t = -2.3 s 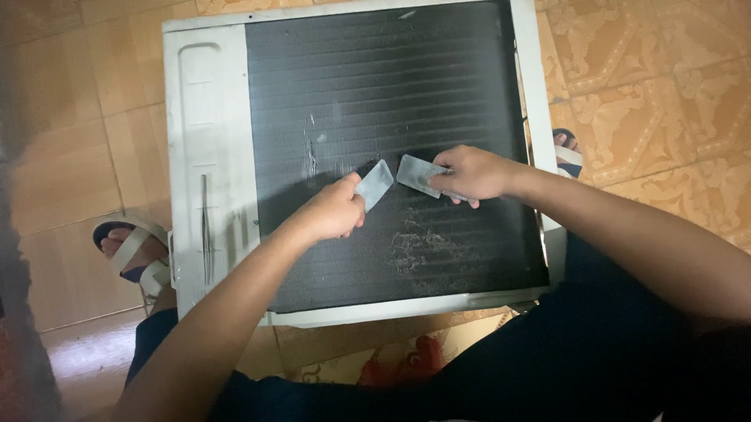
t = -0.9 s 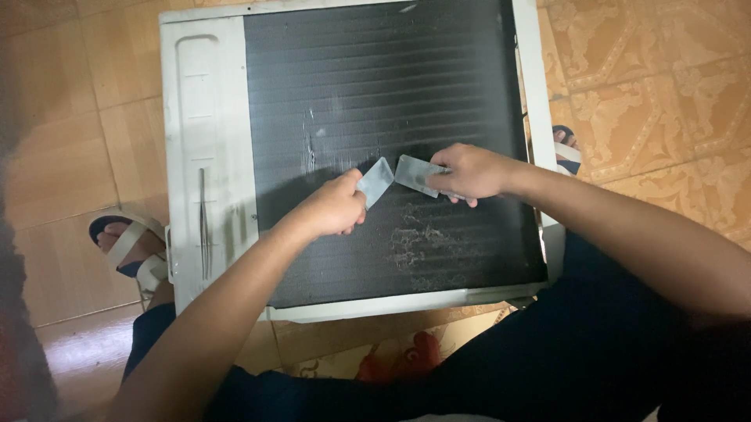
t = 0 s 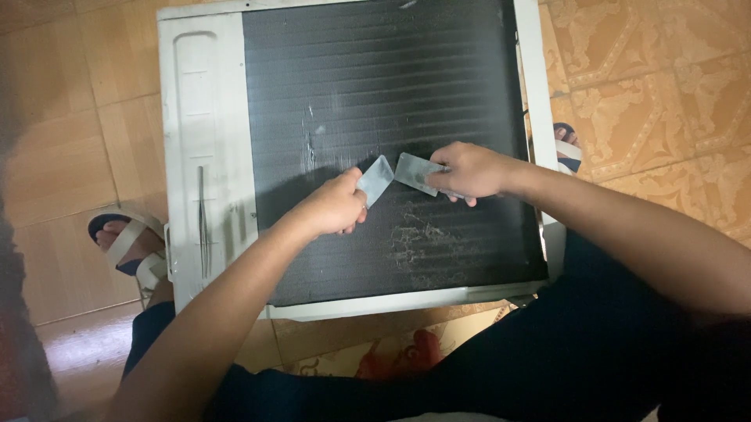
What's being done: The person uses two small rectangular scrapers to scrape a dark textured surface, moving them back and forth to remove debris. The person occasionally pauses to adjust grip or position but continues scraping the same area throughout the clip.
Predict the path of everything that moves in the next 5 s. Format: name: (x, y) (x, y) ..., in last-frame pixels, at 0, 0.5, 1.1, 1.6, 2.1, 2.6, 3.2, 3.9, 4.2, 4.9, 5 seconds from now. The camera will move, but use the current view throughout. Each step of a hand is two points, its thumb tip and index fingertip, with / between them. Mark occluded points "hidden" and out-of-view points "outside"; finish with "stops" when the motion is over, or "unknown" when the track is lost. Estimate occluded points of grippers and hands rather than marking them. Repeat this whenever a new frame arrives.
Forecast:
metal scraper with white handle: (372, 183) (373, 183) (371, 182) (373, 182) (372, 182) (360, 173) (308, 124) (329, 145) (333, 140) (336, 145) (338, 143)
gray metal scraper: (424, 173) (422, 173) (423, 172) (423, 172) (425, 174) (432, 163) (490, 72) (471, 95) stops
left hand: (357, 194)/(352, 178) (360, 194)/(356, 177) (356, 193)/(351, 176) (358, 195)/(352, 178) (357, 194)/(354, 180) (344, 186)/(342, 169) (305, 141)/(300, 148) (321, 171)/(310, 130) (332, 164)/(313, 137) (336, 162)/(310, 160) (339, 161)/(319, 147)
right hand: (432, 181)/(435, 171) (429, 181)/(432, 181) (433, 179)/(437, 169) (430, 180)/(440, 188) (432, 179)/(435, 180) (440, 169)/(440, 164) (504, 85)/(513, 73) (475, 116)/(496, 77) (475, 114)/(493, 80) stops

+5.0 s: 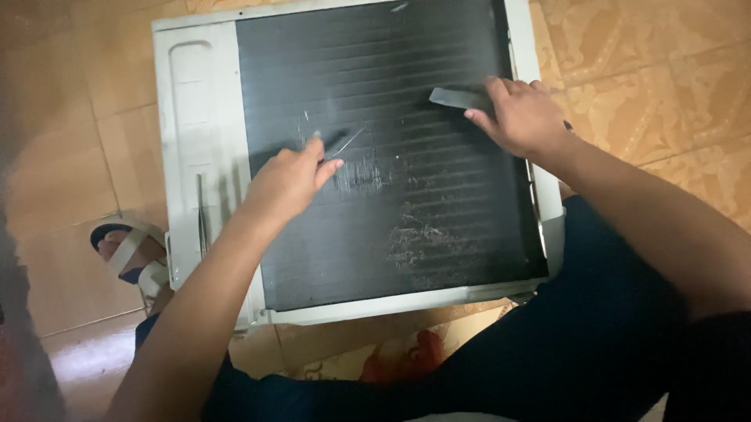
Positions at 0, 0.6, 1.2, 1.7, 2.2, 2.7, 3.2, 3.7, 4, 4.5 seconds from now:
metal scraper with white handle: (336, 148) (351, 167) (354, 185) stops
gray metal scraper: (464, 100) (415, 157) (411, 169) (410, 170) (409, 169) (423, 123) (422, 145) (413, 165) (410, 170) (410, 172)
left hand: (337, 165)/(317, 152) (344, 187)/(337, 169) (345, 198)/(342, 186) (345, 199)/(337, 183) (345, 198)/(338, 182) (348, 197)/(348, 189) (345, 194)/(345, 187) (346, 192)/(338, 178) stops
right hand: (471, 112)/(488, 81) (430, 162)/(427, 146) (421, 170)/(417, 159) (420, 171)/(416, 159) (420, 171)/(417, 158) (429, 138)/(431, 119) (437, 152)/(432, 141) (422, 177)/(418, 166) (422, 180)/(418, 170) (418, 182)/(417, 169)

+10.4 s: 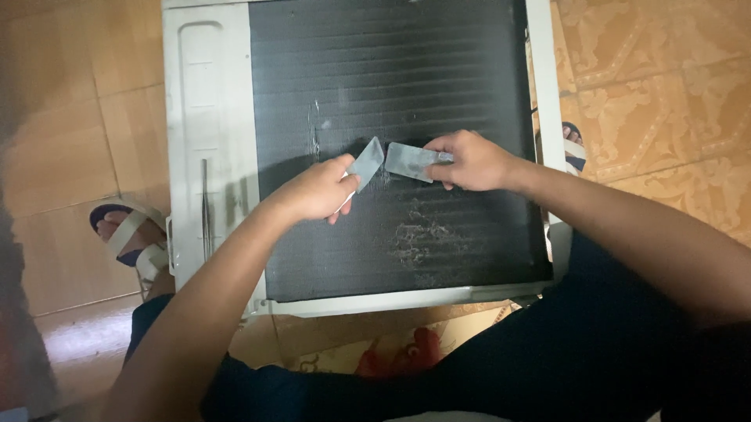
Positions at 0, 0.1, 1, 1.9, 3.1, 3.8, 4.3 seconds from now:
gray metal scraper: (417, 162) (418, 161) (420, 159) (420, 161) (420, 161) (424, 152) (424, 148)
left hand: (352, 178)/(346, 164) (352, 179)/(347, 164) (355, 181)/(350, 166) (355, 182)/(349, 168) (355, 181)/(351, 169) (357, 179)/(355, 167) (356, 182)/(358, 173)
right hand: (427, 171)/(423, 160) (429, 170)/(425, 160) (431, 166)/(426, 150) (430, 170)/(426, 154) (431, 173)/(430, 153) (432, 162)/(429, 150) (435, 157)/(432, 147)

